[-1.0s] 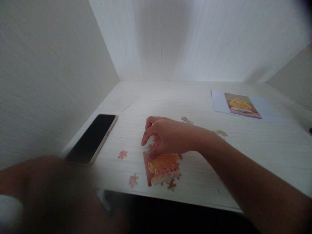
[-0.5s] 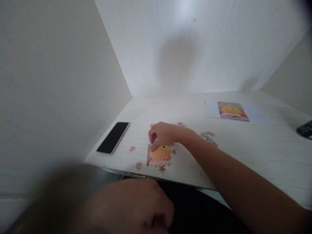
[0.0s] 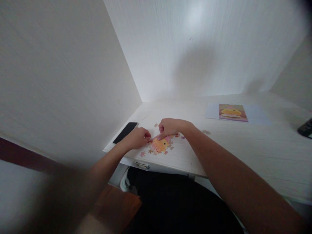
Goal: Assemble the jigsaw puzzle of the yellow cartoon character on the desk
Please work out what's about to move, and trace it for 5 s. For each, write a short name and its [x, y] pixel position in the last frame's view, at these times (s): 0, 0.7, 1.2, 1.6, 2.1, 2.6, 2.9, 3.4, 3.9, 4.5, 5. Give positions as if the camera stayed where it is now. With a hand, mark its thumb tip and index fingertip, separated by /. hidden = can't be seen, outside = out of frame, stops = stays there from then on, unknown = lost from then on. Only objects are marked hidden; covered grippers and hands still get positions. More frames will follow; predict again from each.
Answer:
left hand: [151, 139]/[151, 141] [157, 140]/[152, 140] [155, 138]/[153, 139] [153, 141]/[154, 137] [156, 135]/[155, 136] [155, 137]/[154, 134] [155, 138]/[154, 135] [157, 139]/[156, 138] [155, 139]/[154, 135] [154, 138]/[155, 138] [153, 142]/[158, 138]
right hand: [160, 141]/[163, 136] [157, 143]/[161, 136] [158, 143]/[160, 136] [159, 142]/[158, 135] [160, 141]/[158, 135] [159, 141]/[158, 136] [161, 141]/[159, 138] [161, 142]/[156, 137] [161, 142]/[156, 138] [160, 137]/[157, 134] [161, 133]/[161, 130]

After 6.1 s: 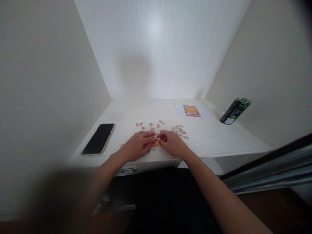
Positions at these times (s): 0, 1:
left hand: [154, 145]/[159, 141] [143, 139]/[145, 137]
right hand: [160, 141]/[158, 140] [149, 147]/[150, 144]

